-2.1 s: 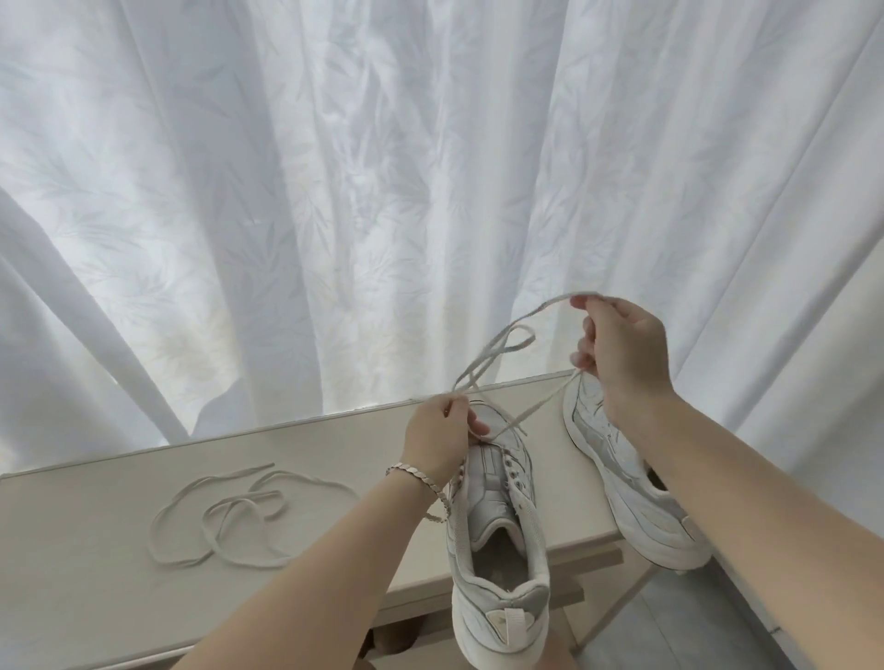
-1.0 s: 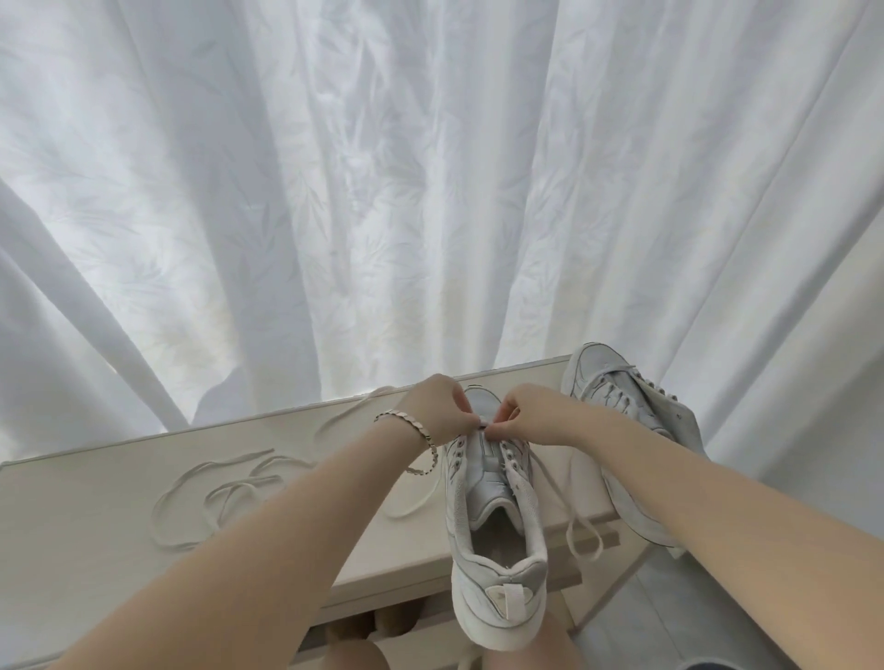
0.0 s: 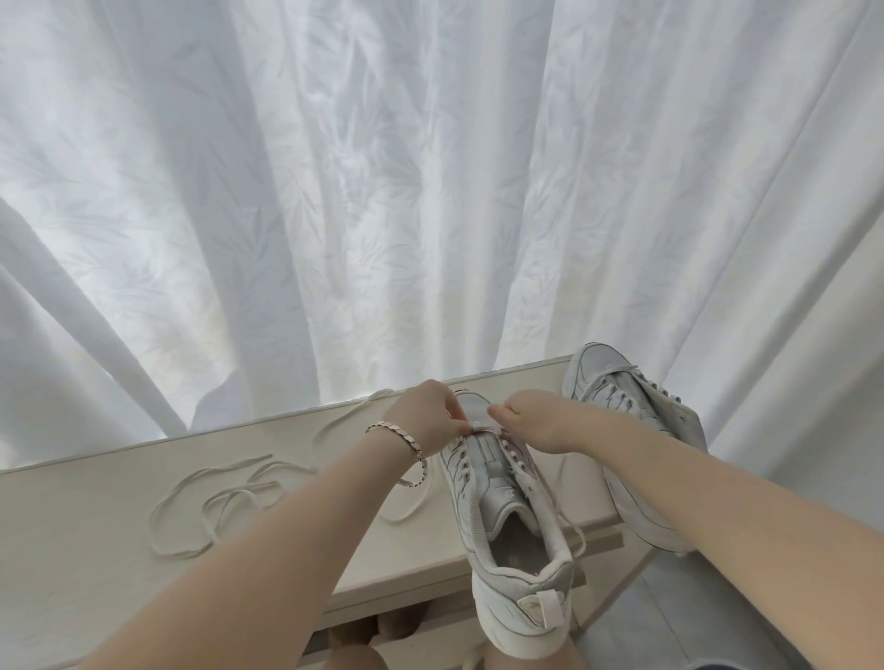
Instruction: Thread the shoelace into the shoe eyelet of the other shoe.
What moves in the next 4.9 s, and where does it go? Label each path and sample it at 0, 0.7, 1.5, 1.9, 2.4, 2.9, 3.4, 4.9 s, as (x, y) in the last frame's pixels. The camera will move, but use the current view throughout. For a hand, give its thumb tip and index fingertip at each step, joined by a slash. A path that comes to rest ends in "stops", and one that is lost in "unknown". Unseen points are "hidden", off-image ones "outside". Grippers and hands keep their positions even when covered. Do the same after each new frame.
white and grey sneaker: (506, 514) (508, 521) (509, 523) (507, 523) (507, 523) (507, 523) (513, 526) (504, 556)
white flat shoelace: (483, 430) (489, 432) (516, 413) (514, 431) (472, 433) (482, 378) (516, 430) (515, 459)
left hand: (471, 420)/(463, 426) (483, 429)/(491, 426) (492, 405)/(495, 407) (544, 372)/(555, 391) (429, 360)/(419, 372) (470, 256)/(478, 260) (540, 440)/(500, 438) (535, 517)/(537, 473)
right hand: (485, 398)/(516, 428) (488, 435)/(526, 449) (632, 289)/(593, 326) (508, 395)/(526, 429) (562, 438)/(592, 464) (580, 425)/(586, 446) (533, 418)/(528, 419) (522, 459)/(533, 458)

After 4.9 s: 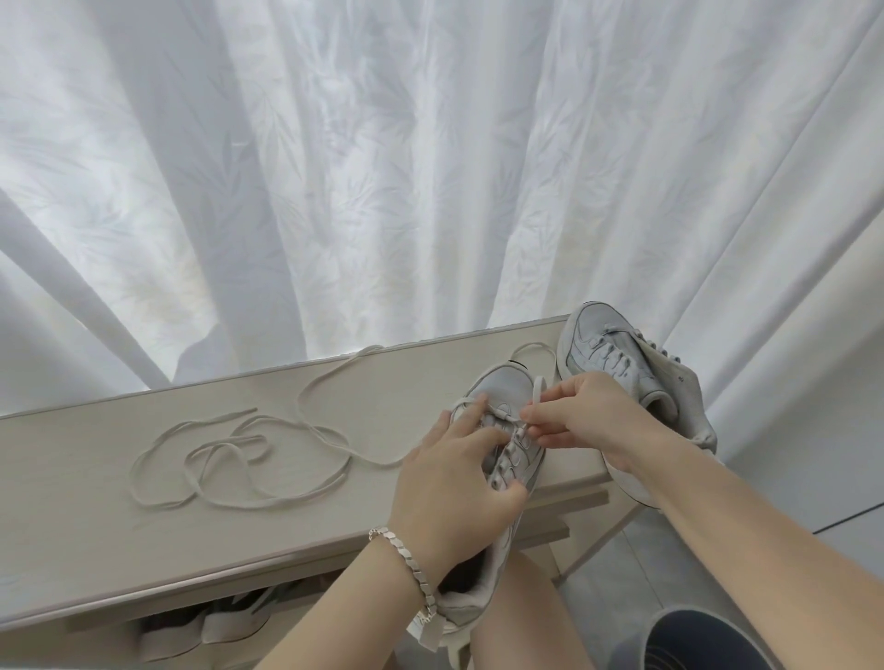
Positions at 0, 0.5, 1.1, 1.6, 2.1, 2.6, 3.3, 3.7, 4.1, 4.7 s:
white and grey sneaker: (490, 511) (497, 515) (494, 517) (498, 519) (499, 517) (481, 501) (475, 501) (473, 497) (472, 499) (468, 486)
white flat shoelace: (506, 416) (505, 417) (499, 417) (502, 416) (503, 417) (497, 405) (483, 400) (490, 402) (495, 412) (469, 393)
left hand: (524, 473)/(528, 430) (522, 470)/(523, 428) (519, 471)/(523, 428) (518, 473)/(526, 426) (513, 475)/(532, 422) (481, 436)/(488, 416) (512, 445)/(506, 422) (515, 445)/(502, 409) (509, 446)/(499, 409) (467, 393)/(452, 391)
right hand: (513, 417)/(525, 415) (512, 422)/(517, 410) (504, 416)/(515, 417) (507, 416)/(513, 434) (517, 448)/(501, 433) (540, 410)/(530, 407) (481, 394)/(498, 423) (513, 381)/(502, 406) (513, 422)/(538, 479) (479, 386)/(500, 406)

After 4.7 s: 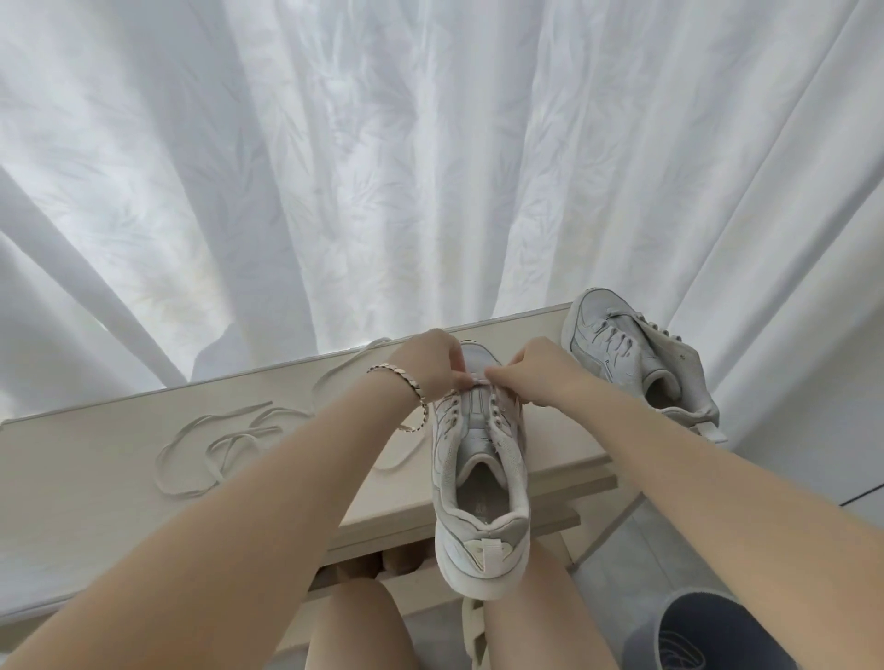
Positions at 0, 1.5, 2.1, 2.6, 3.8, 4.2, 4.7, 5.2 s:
white flat shoelace: (478, 380) (495, 374) (493, 389) (497, 393) (473, 379) (466, 392) stops
left hand: (476, 380)/(461, 378) (487, 366)/(487, 373) (483, 369)/(483, 376) (478, 375)/(486, 377) (446, 368)/(451, 371) (461, 383)/(448, 387) (462, 386)/(450, 393) (462, 382)/(453, 383)
right hand: (487, 373)/(508, 391) (491, 376)/(508, 382) (490, 393)/(512, 419) (510, 406)/(515, 428) (486, 379)/(493, 391) (473, 394)/(485, 392) (469, 397)/(473, 399) (470, 391)/(467, 394)

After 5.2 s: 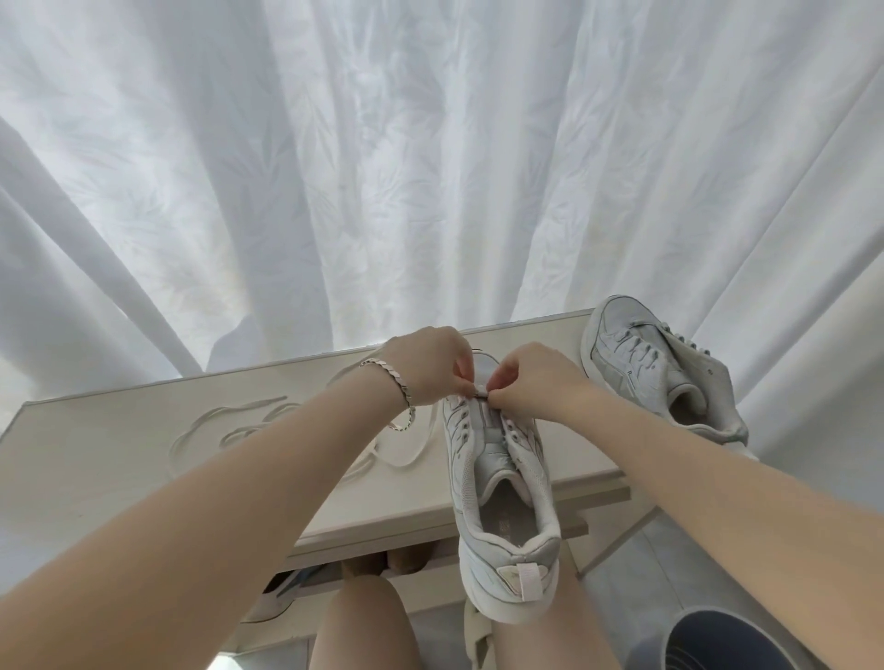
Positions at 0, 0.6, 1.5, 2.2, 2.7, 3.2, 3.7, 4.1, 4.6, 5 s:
white and grey sneaker: (500, 481) (497, 479) (467, 449) (467, 449) (467, 449) (467, 449) (461, 455) (502, 481) (508, 479) (516, 477)
white flat shoelace: (481, 392) (464, 386) (462, 352) (449, 336) (468, 366) (497, 335) (445, 355) (473, 363) (477, 373) (481, 376)
left hand: (479, 385)/(469, 386) (455, 364)/(454, 369) (391, 406)/(383, 417) (451, 346)/(437, 357) (472, 365)/(452, 375) (394, 418)/(375, 439) (370, 367)/(378, 359) (390, 382)/(392, 373) (441, 385)/(442, 388) (471, 396)/(460, 393)
right hand: (486, 395)/(483, 398) (485, 389)/(494, 384) (498, 324)/(488, 345) (441, 335)/(447, 352) (454, 339)/(460, 364) (540, 251)/(531, 272) (425, 389)/(453, 348) (497, 439)/(483, 406) (483, 429)/(479, 381) (484, 435)/(475, 395)

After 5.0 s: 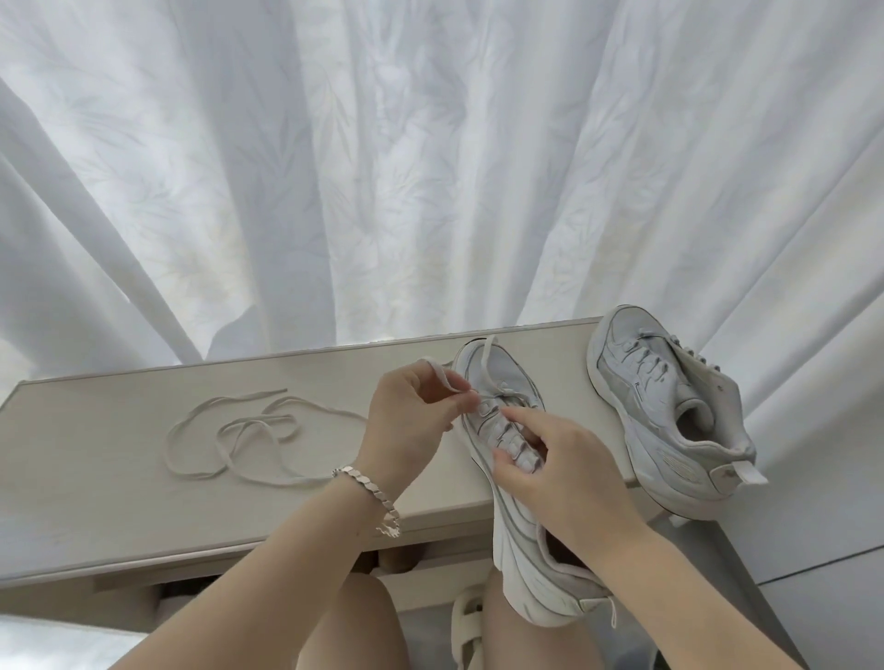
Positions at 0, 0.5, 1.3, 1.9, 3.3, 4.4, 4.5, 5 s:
white and grey sneaker: (522, 486) (520, 489) (522, 491) (523, 493) (523, 498) (509, 493) stops
white flat shoelace: (488, 380) (484, 384) (479, 380) (479, 388) (477, 365) (475, 390) (468, 392) (457, 417)
left hand: (477, 400)/(466, 396) (477, 389)/(479, 393) (478, 402)/(495, 397) (483, 400)/(468, 372) (519, 418)/(521, 425) (487, 397)/(463, 409) (467, 397)/(455, 428) (408, 463)/(401, 481)
right hand: (488, 441)/(481, 399) (490, 442)/(483, 396) (486, 445)/(476, 397) (488, 447)/(478, 398) (487, 445)/(500, 436) (474, 428)/(486, 414) stops

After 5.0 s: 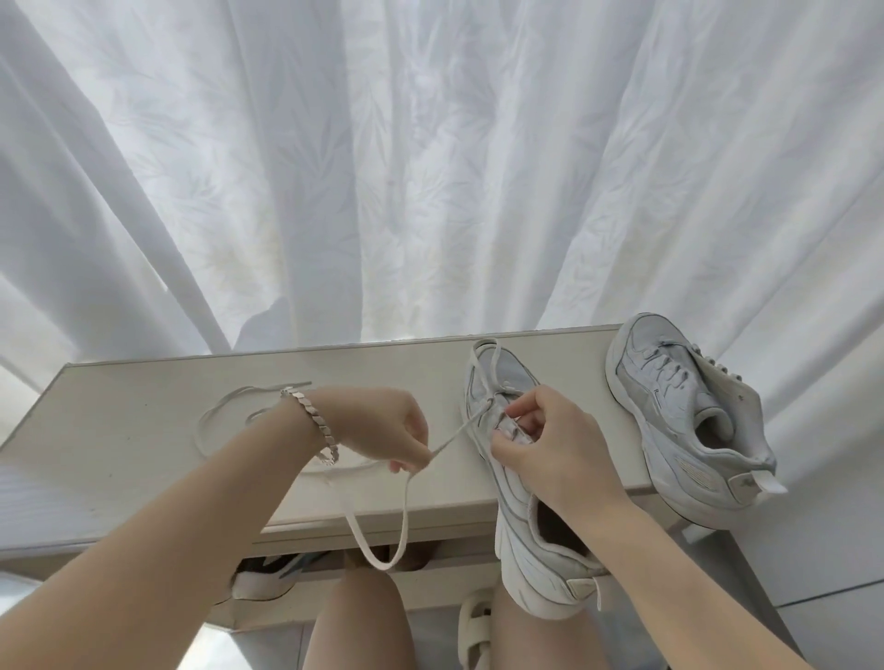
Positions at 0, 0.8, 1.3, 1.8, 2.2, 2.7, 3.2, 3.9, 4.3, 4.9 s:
white flat shoelace: (477, 413) (488, 394) (483, 395) (468, 416) (477, 401) (477, 408) (477, 407) (477, 406) (481, 406) (511, 408)
left hand: (428, 456)/(420, 472) (488, 390)/(462, 383) (479, 403)/(477, 421) (440, 415)/(439, 422) (495, 382)/(469, 408) (469, 425)/(466, 437) (477, 393)/(467, 398) (475, 416)/(461, 435) (480, 408)/(480, 422) (522, 401)/(526, 419)
right hand: (488, 426)/(500, 414) (484, 423)/(500, 409) (478, 416)/(497, 408) (476, 403)/(485, 400) (484, 384)/(485, 384) (485, 390)/(483, 393) (483, 390)/(481, 392) (483, 390)/(477, 394) (484, 386)/(480, 391) (487, 385)/(499, 408)

